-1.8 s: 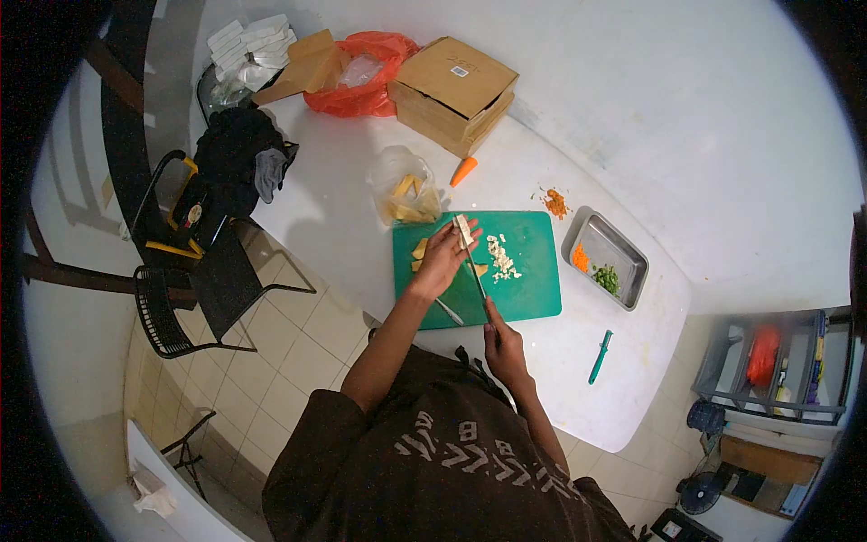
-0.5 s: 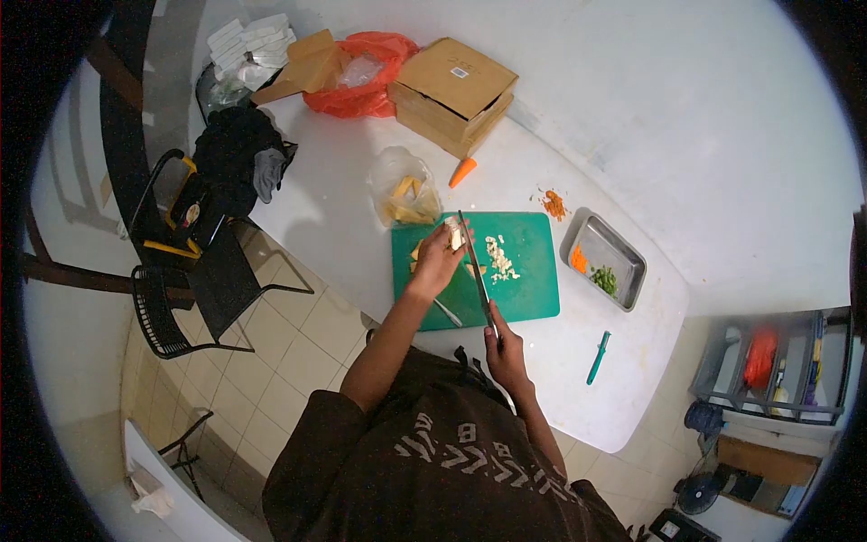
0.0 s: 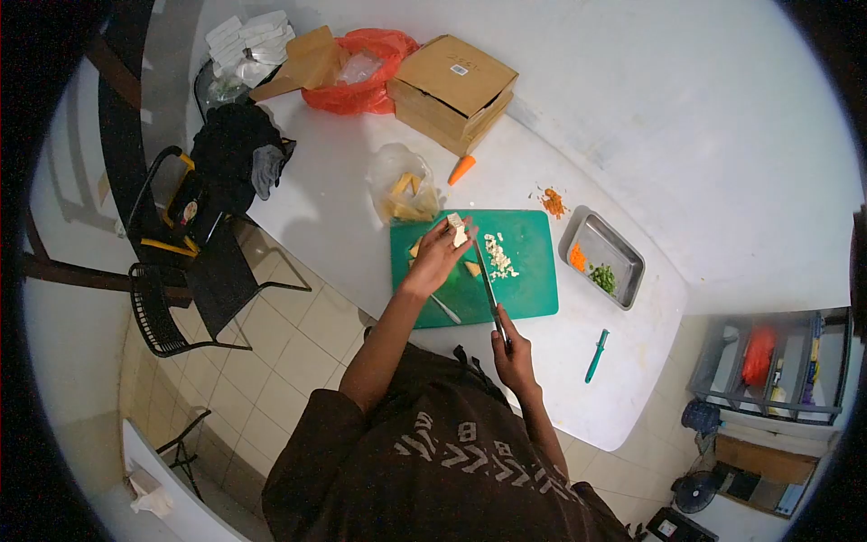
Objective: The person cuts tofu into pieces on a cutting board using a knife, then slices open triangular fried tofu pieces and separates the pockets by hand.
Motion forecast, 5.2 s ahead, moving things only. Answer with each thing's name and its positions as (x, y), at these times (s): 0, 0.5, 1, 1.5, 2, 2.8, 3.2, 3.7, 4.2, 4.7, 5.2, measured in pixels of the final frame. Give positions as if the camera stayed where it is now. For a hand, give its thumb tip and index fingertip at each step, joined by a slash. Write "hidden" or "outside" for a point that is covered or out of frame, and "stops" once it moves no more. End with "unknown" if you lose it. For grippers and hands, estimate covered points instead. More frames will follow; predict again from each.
large steel kitchen knife: (490, 297) (488, 298) (500, 295) (497, 297) (500, 297) (499, 300) (498, 301) (498, 302) (502, 300) (479, 304) (483, 314)
triangular fried tofu piece: (458, 229) (458, 232) (458, 228) (453, 228) (455, 231) (452, 239) (453, 241) (452, 241) (440, 232) (417, 229) (418, 230)
left hand: (454, 226)/(464, 219) (460, 233)/(466, 220) (459, 236)/(461, 221) (446, 233)/(454, 219) (452, 236)/(460, 223) (448, 242)/(458, 231) (447, 245)/(457, 233) (448, 242)/(458, 234) (433, 234)/(440, 227) (411, 231)/(414, 225) (410, 233)/(418, 228)
right hand: (496, 335)/(501, 306) (492, 336)/(497, 308) (505, 336)/(515, 302) (511, 342)/(512, 308) (516, 339)/(515, 307) (519, 342)/(516, 311) (519, 342)/(515, 314) (519, 343)/(515, 314) (512, 342)/(513, 312) (496, 335)/(491, 313) (433, 302)/(432, 285)

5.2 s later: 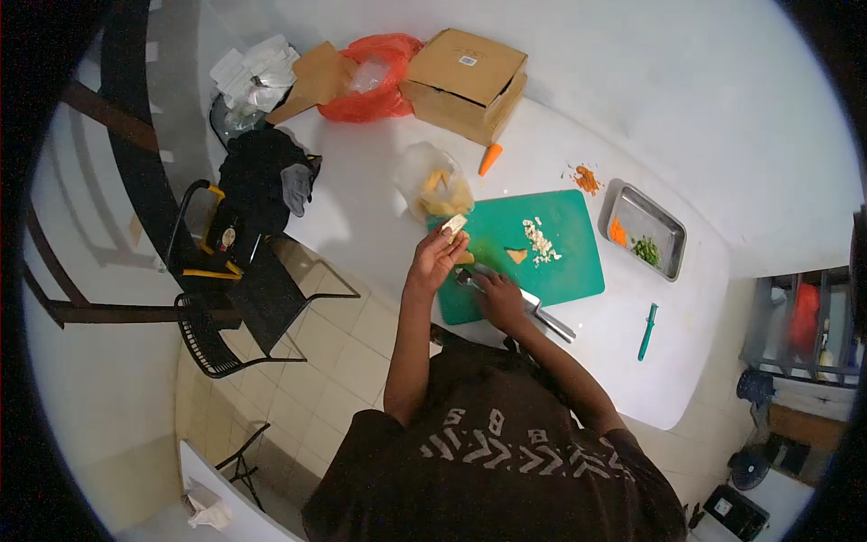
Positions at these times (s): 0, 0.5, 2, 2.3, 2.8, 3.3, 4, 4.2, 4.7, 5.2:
metal spoon: (478, 287) (467, 280) (567, 233) (571, 234) (572, 235) (570, 234) (560, 239) stops
triangular fried tofu piece: (454, 225) (455, 226) (501, 237) (502, 236) (501, 236) (500, 239) stops
left hand: (446, 229)/(453, 223) (451, 234)/(453, 219) (500, 242)/(500, 226) (501, 243)/(502, 228) (502, 243)/(503, 228) (499, 243)/(500, 228) (501, 248)/(504, 235) stops
right hand: (478, 294)/(476, 277) (467, 282)/(470, 267) (585, 232)/(582, 227) (587, 234)/(585, 227) (586, 234)/(582, 229) (586, 229)/(580, 225) (575, 229)/(571, 227) stops

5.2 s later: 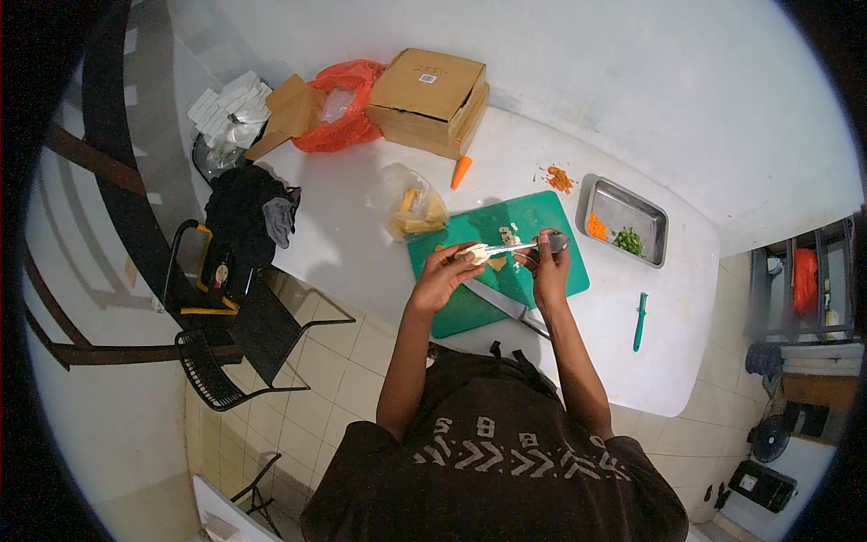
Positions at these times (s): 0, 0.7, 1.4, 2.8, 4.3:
metal spoon: (520, 247) (520, 249) (537, 252) (525, 257) (524, 261)
right hand: (545, 234)/(540, 231) (537, 236)/(534, 235) (555, 249)/(555, 247) (549, 248)/(543, 247) (545, 258)/(541, 253)

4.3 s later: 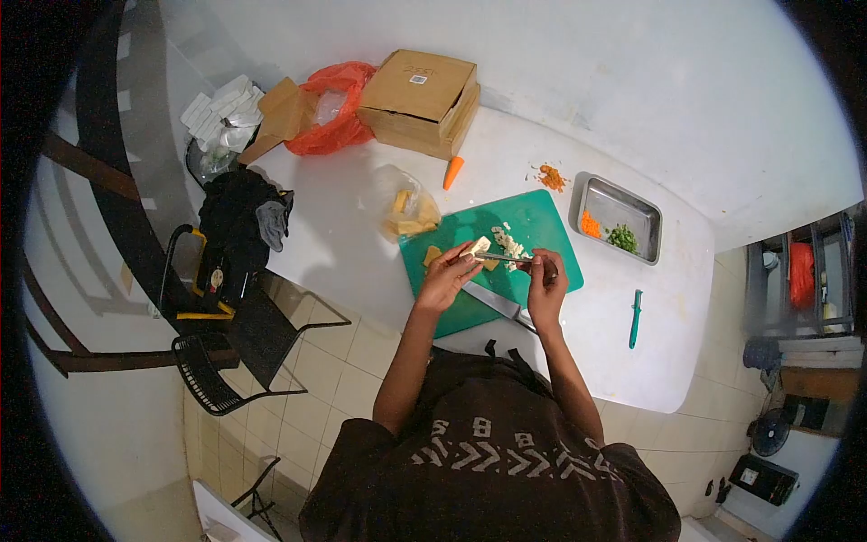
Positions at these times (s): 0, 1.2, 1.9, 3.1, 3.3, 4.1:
metal spoon: (516, 260) (512, 274) (502, 282) (501, 278) (502, 274) (504, 271)
triangular fried tofu piece: (477, 248) (458, 248) (463, 253) stops
right hand: (537, 257)/(533, 252) (526, 288)/(525, 284) (505, 300)/(499, 285) (514, 302)/(501, 270) (513, 298)/(502, 266) (524, 293)/(502, 266)

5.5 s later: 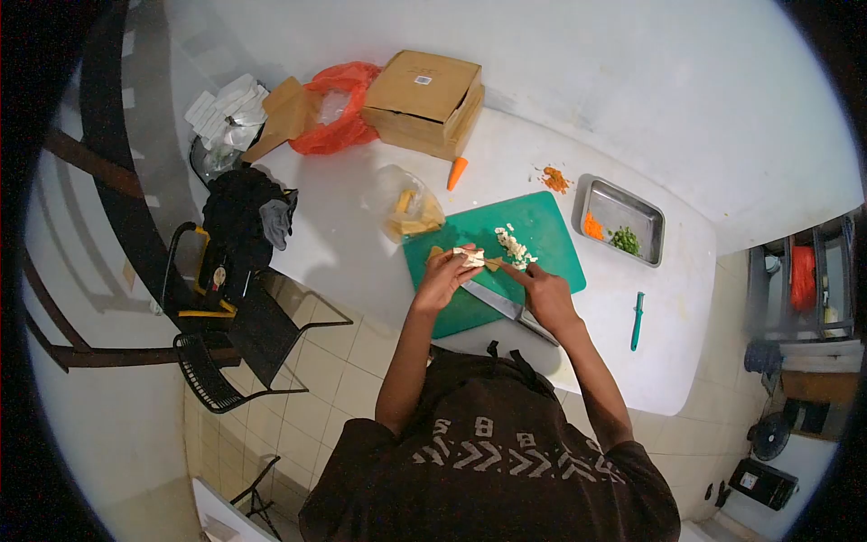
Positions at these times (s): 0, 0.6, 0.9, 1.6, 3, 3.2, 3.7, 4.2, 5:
metal spoon: (511, 268) (512, 267) (513, 267) (512, 268) (502, 274) (501, 272) (497, 267) (499, 268) (495, 260)
left hand: (463, 253)/(474, 248) (464, 254)/(471, 248) (464, 254)/(473, 249) (464, 254)/(475, 247) (465, 252)/(470, 248) (463, 253)/(466, 249) (465, 249)/(465, 246) (459, 241)/(458, 235) (463, 250)/(465, 246)
right hand: (531, 291)/(507, 265) (530, 288)/(505, 262) (532, 291)/(509, 262) (530, 291)/(509, 261) (514, 288)/(502, 270) (513, 288)/(500, 269) (503, 287)/(494, 264) (506, 282)/(497, 267) (502, 271)/(493, 258)

